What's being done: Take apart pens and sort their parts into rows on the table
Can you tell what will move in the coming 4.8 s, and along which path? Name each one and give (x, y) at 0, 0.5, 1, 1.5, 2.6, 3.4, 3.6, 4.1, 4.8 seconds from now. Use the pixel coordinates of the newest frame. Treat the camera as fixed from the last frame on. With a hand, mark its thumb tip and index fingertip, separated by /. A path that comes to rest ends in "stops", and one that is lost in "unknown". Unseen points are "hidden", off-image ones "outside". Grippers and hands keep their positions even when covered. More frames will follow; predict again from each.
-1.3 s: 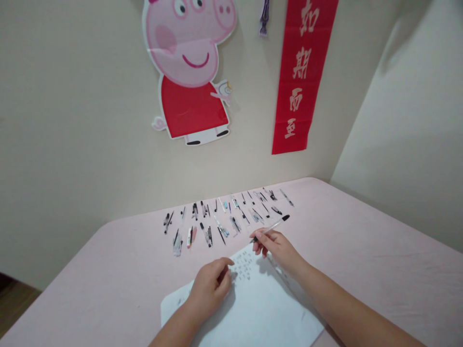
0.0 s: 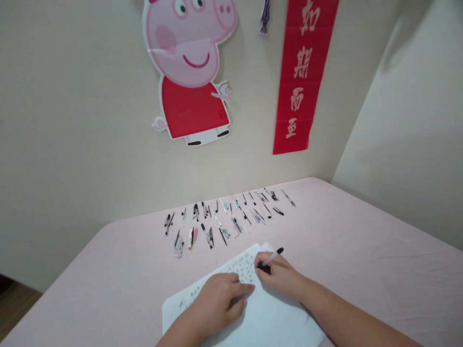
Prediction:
left hand: (243, 301)/(256, 293) (243, 302)/(256, 293) (243, 303)/(255, 293) (244, 302)/(256, 292) (245, 305)/(254, 287) stops

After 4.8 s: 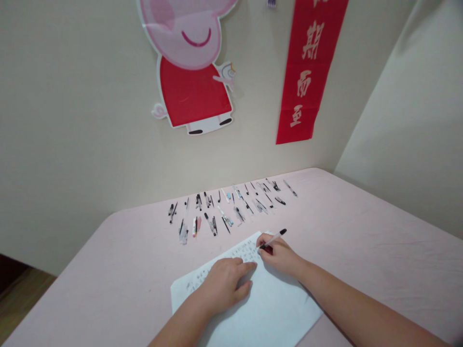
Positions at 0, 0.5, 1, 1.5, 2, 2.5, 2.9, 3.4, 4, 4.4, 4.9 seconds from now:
clear pen with black grip and end: (272, 240) (272, 239) (274, 239) (270, 243) (269, 244) (269, 246) (269, 246) (270, 245) (273, 240) (274, 244) (285, 233)
right hand: (262, 252)/(258, 252) (264, 250)/(261, 252) (264, 249)/(261, 251) (262, 254)/(257, 255) (262, 260)/(259, 262) (262, 260)/(259, 262) (263, 261)/(260, 263) (263, 261)/(260, 264) (263, 255)/(261, 256) (261, 252)/(256, 253) (274, 220)/(268, 214)

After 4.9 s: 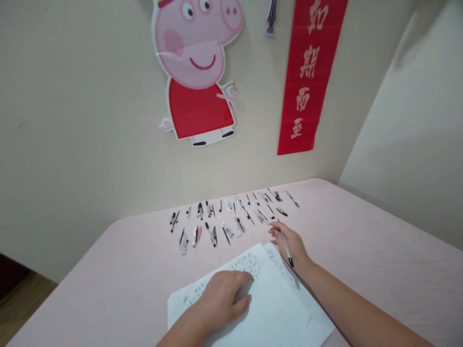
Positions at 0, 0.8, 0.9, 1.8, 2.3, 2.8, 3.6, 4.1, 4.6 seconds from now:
clear pen with black grip and end: (286, 246) (287, 219) (287, 221) (250, 251) (249, 253) (248, 255) (248, 257) (239, 248) (243, 256)
black and clear pen cap: (282, 212) (282, 210) (279, 209) (216, 251) (220, 256) (224, 260) (233, 271) (228, 261) (231, 262)
left hand: (246, 299)/(253, 281) (242, 288)/(249, 282) (238, 280)/(246, 277) (223, 252)/(225, 246) (224, 259)/(230, 249) (227, 263)/(233, 254) (238, 275)/(242, 271) (231, 264)/(234, 259) (232, 267)/(235, 259)
right hand: (274, 232)/(268, 226) (285, 212)/(284, 205) (281, 212)/(281, 204) (236, 244)/(227, 234) (239, 243)/(222, 246) (237, 246)/(223, 242) (234, 254)/(219, 248) (241, 236)/(237, 220) (245, 258)/(245, 259)

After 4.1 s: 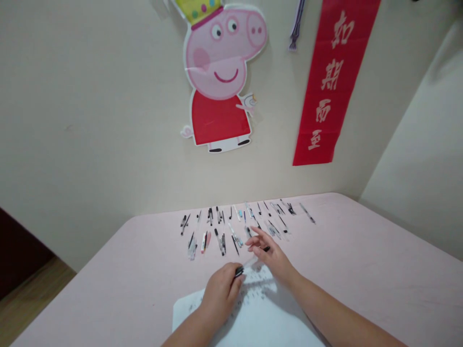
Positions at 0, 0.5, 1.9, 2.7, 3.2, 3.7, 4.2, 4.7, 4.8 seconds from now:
clear pen with black grip and end: (252, 261) (254, 270) (330, 241) stops
black and clear pen cap: (238, 273) (241, 275) (320, 229) stops
clear pen barrel: hidden hidden (291, 225) (291, 225) (287, 227) (274, 228) (233, 268) (226, 261) (226, 261)
left hand: (241, 277)/(244, 272) (241, 280)/(244, 272) (239, 284)/(244, 271) (238, 283)/(244, 270) (239, 282)/(244, 270) (240, 276)/(245, 270) (240, 269)/(241, 265) (236, 262)/(235, 265) (236, 262)/(235, 265)
right hand: (253, 248)/(249, 230) (255, 272)/(255, 274) (328, 241)/(329, 241) (299, 228)/(299, 230) (289, 237)/(291, 241) (281, 239)/(282, 243) (249, 279)/(250, 283) (290, 236)/(288, 236) (293, 235)/(293, 235)

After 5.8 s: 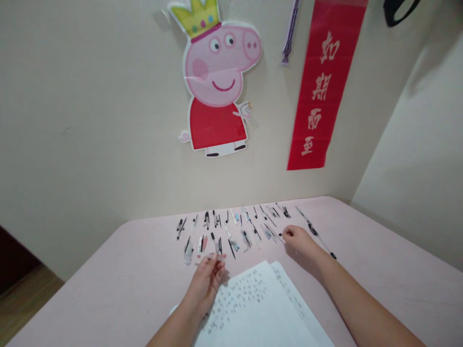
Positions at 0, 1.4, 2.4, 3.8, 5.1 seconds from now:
clear pen barrel: (211, 259) (220, 265) (220, 265) (221, 265) (213, 263)
thin black ink refill: (273, 231) (232, 265) (222, 265) (222, 265) (215, 263)
small black pen end piece: (281, 235) (281, 235) (270, 236) (257, 239) (242, 264)
left hand: (217, 257)/(218, 257) (232, 267)/(229, 264) (231, 267)/(229, 265) (230, 266)/(229, 264) (228, 263)/(226, 261)
right hand: (285, 239)/(284, 242) (256, 269)/(258, 270) (269, 243)/(270, 246) (259, 243)/(255, 239) (242, 265)/(241, 263)

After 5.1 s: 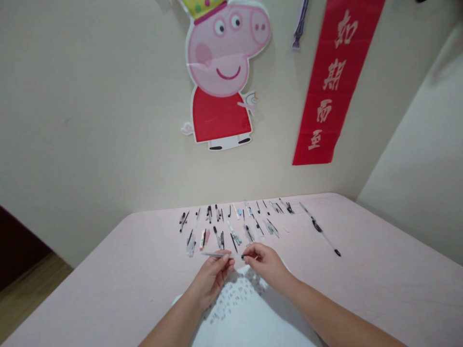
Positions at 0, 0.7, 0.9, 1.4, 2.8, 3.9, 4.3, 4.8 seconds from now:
right hand: (244, 259)/(243, 257) (245, 258)/(242, 259) (245, 259)/(242, 259) (246, 259)/(242, 259) (246, 261)/(243, 264) (246, 258)/(248, 269) stops

